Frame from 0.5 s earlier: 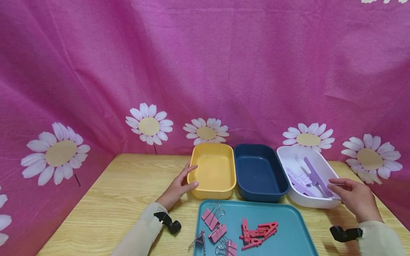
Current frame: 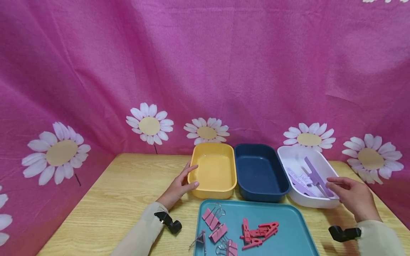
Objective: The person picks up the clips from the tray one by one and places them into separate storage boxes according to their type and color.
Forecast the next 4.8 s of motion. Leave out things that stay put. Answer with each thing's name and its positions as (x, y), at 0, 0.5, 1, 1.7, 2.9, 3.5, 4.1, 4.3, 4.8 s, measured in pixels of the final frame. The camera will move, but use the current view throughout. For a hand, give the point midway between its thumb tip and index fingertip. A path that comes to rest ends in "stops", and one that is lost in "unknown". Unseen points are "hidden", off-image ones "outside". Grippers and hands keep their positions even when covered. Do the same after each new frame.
right hand: (325, 177) (311, 177) (288, 185) (273, 207) (273, 220) (270, 220) stops

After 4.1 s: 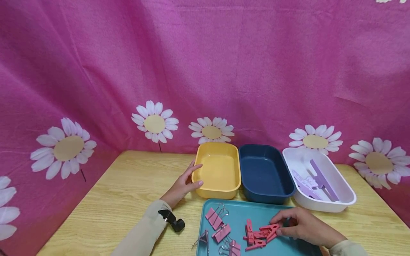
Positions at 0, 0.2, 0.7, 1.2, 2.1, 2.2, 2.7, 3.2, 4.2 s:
red clothespin: (271, 230) (270, 230) (270, 230) (270, 227) (273, 212) (274, 212) (275, 209) (278, 202) (283, 175)
right hand: (273, 222) (273, 223) (273, 223) (272, 221) (277, 211) (278, 210) (278, 207) (280, 200) (285, 177)

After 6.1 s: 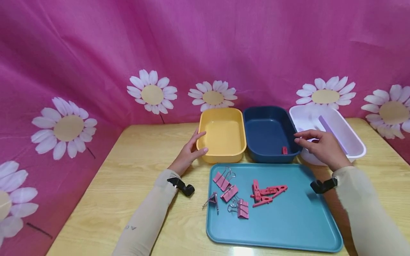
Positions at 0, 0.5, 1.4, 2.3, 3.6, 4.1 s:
right hand: (294, 137) (295, 137) (295, 137) (296, 135) (283, 162) (280, 176)

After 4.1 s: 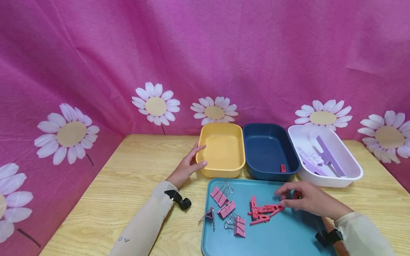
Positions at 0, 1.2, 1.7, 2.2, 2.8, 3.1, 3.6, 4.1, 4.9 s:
red clothespin: (276, 209) (275, 208) (275, 207) (275, 204) (276, 198) (277, 195) (278, 191) (277, 183) (276, 167)
right hand: (278, 195) (274, 203) (275, 203) (275, 200) (276, 196) (277, 193) (278, 189) (277, 182) (277, 168)

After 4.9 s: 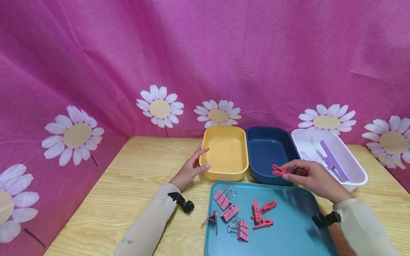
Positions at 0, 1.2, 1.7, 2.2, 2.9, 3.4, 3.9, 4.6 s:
red clothespin: (280, 171) (287, 159) (287, 159) (287, 159) (291, 172) stops
right hand: (281, 172) (287, 159) (287, 160) (287, 160) (287, 160) (287, 161) (288, 159) (285, 165)

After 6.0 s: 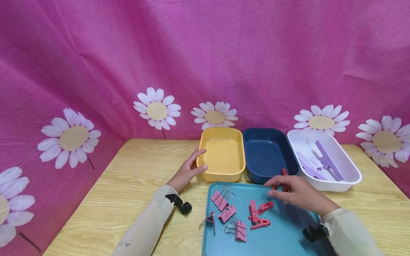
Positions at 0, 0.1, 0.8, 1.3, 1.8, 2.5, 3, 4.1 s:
red clothespin: (265, 207) (265, 207) (265, 207) (266, 207) (266, 207) (266, 205) (265, 200) (267, 185)
right hand: (267, 187) (266, 190) (261, 200) (263, 204) (264, 204) (264, 202) (264, 197) (268, 184)

